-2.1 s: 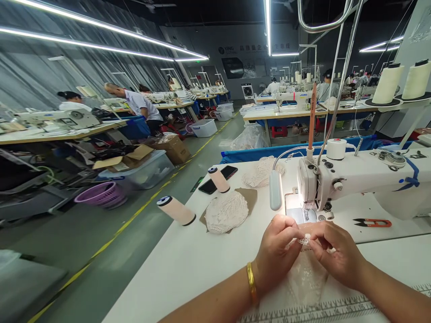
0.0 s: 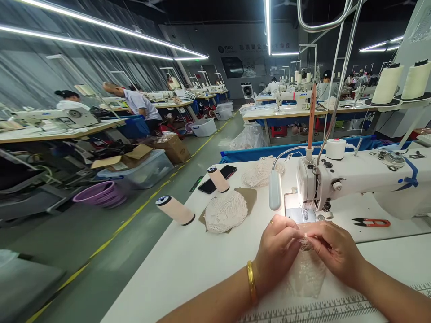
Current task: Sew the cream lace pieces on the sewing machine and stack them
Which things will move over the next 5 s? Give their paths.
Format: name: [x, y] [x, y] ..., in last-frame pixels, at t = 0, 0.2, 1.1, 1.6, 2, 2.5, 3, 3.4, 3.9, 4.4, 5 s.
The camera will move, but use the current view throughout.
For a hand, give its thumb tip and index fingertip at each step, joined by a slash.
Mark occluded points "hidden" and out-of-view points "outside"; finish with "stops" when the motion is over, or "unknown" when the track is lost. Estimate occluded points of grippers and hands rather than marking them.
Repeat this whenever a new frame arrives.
cream lace piece: [307, 267] [306, 267] [305, 267] [308, 267] [308, 267] [307, 267] [310, 268] [308, 270] [313, 271] [364, 320] [319, 241]
left hand: [296, 234]/[303, 240] [295, 233]/[301, 239] [293, 232]/[300, 237] [295, 236]/[305, 243] [295, 236]/[305, 242] [299, 235]/[303, 243] [304, 243]/[300, 250] [308, 234]/[299, 239] [310, 235]/[300, 240] [339, 288]/[328, 291] [311, 238]/[307, 248]
right hand: [312, 236]/[307, 241] [314, 233]/[317, 242] [321, 225]/[323, 237] [308, 234]/[313, 241] [315, 230]/[319, 239] [314, 232]/[319, 239] [326, 218]/[326, 230] [307, 233]/[310, 238] [308, 232]/[312, 239] [336, 269]/[344, 277] [320, 226]/[322, 232]

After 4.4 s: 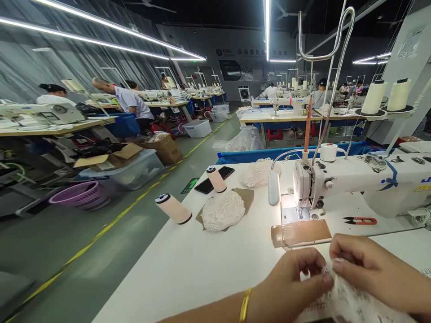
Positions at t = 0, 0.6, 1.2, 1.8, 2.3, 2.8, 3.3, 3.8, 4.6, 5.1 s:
cream lace piece: [350, 303] [313, 239] [309, 235] [308, 231] [309, 231] [304, 224] [305, 224] [306, 223] [308, 226] [306, 216]
left hand: [329, 276]/[319, 281] [305, 236]/[301, 245] [298, 233]/[302, 234] [296, 234]/[299, 232] [296, 234]/[300, 234] [294, 230]/[300, 231] [296, 227]/[299, 231] [296, 226]/[300, 229] [296, 225]/[299, 228] [299, 223]/[301, 223]
right hand: [327, 261]/[334, 269] [313, 225]/[315, 231] [313, 230]/[304, 233] [313, 224]/[304, 226] [305, 240]/[306, 232] [309, 229]/[309, 234] [308, 228]/[307, 229] [308, 227]/[305, 225] [308, 232]/[305, 224] [309, 218]/[307, 225]

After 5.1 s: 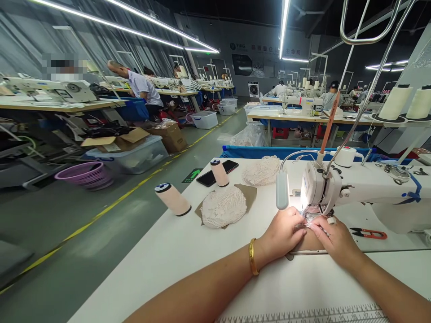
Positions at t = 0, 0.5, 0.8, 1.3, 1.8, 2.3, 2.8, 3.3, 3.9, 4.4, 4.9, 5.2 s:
cream lace piece: [310, 221] [310, 220] [309, 221] [310, 231] [310, 228] [309, 227] [309, 225] [308, 224] [304, 216] [302, 228] [301, 225] [299, 223]
left hand: [303, 228]/[305, 228] [304, 223]/[304, 229] [305, 224]/[303, 232] [304, 244]/[308, 248] [300, 238]/[306, 241] [298, 239]/[300, 246] [299, 238]/[306, 237] [300, 231]/[302, 235] [294, 216]/[296, 219] [299, 234]/[296, 241] [302, 236]/[302, 241] [298, 242]/[305, 245]
right hand: [314, 224]/[312, 231] [314, 222]/[314, 232] [312, 228]/[312, 235] [312, 247]/[311, 247] [313, 241]/[309, 240] [314, 240]/[309, 241] [315, 237]/[309, 235] [315, 234]/[307, 229] [317, 233]/[309, 224] [318, 236]/[309, 240] [320, 236]/[306, 236] [319, 237]/[306, 237]

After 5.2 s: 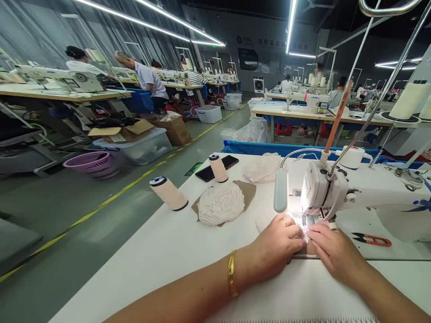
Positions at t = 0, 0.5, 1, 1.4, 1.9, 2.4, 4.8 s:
cream lace piece: [298, 225] [296, 226] [297, 227] [293, 224] [295, 223] [294, 220] [269, 165]
left hand: [296, 245]/[303, 249] [298, 249]/[299, 261] [296, 250]/[294, 263] [296, 248]/[305, 251] [296, 247]/[304, 253] [296, 239]/[302, 242] [277, 164]/[274, 161]
right hand: [319, 240]/[305, 239] [312, 232]/[304, 230] [314, 238]/[315, 252] [313, 239]/[307, 244] [315, 241]/[307, 242] [315, 235]/[307, 232] [310, 232]/[303, 226]

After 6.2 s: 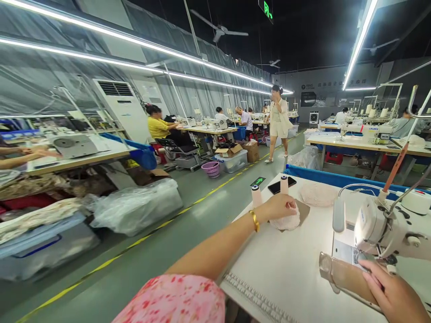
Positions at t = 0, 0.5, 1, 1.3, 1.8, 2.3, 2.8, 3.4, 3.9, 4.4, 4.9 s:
cream lace piece: [287, 218] [288, 211] [338, 300] [343, 300] [351, 306] [355, 307] [353, 300] [355, 302] [345, 319] [351, 309] [353, 308]
left hand: [296, 212]/[293, 210] [289, 226]/[289, 227] [344, 268]/[340, 261] [352, 274]/[342, 268] [356, 277]/[352, 285] [352, 281]/[364, 286] [348, 286]/[353, 292] [352, 281]/[359, 292] [358, 285]/[347, 285] [351, 273]/[349, 284] [350, 273]/[353, 279]
right hand: [366, 274]/[358, 265] [368, 271]/[359, 263] [364, 273]/[357, 276] [354, 282]/[351, 277] [359, 281]/[360, 278] [369, 284]/[364, 287] [372, 303]/[361, 301] [373, 303]/[363, 300] [362, 281]/[366, 294] [364, 272]/[362, 276] [369, 277]/[357, 277]

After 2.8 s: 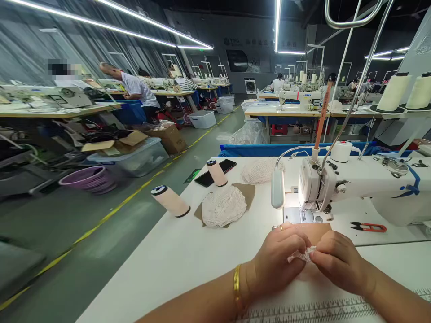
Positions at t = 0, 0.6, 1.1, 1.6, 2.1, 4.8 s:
cream lace piece: [305, 258] [307, 258] [301, 275] [305, 261] [307, 260] hidden
left hand: [298, 254]/[302, 259] [301, 248]/[307, 255] [307, 245]/[299, 251] [301, 236]/[301, 246] [300, 237]/[304, 239] unknown
right hand: [318, 256]/[310, 261] [319, 256]/[311, 259] [310, 238]/[314, 248] [311, 228]/[310, 232] [315, 231]/[306, 236] unknown

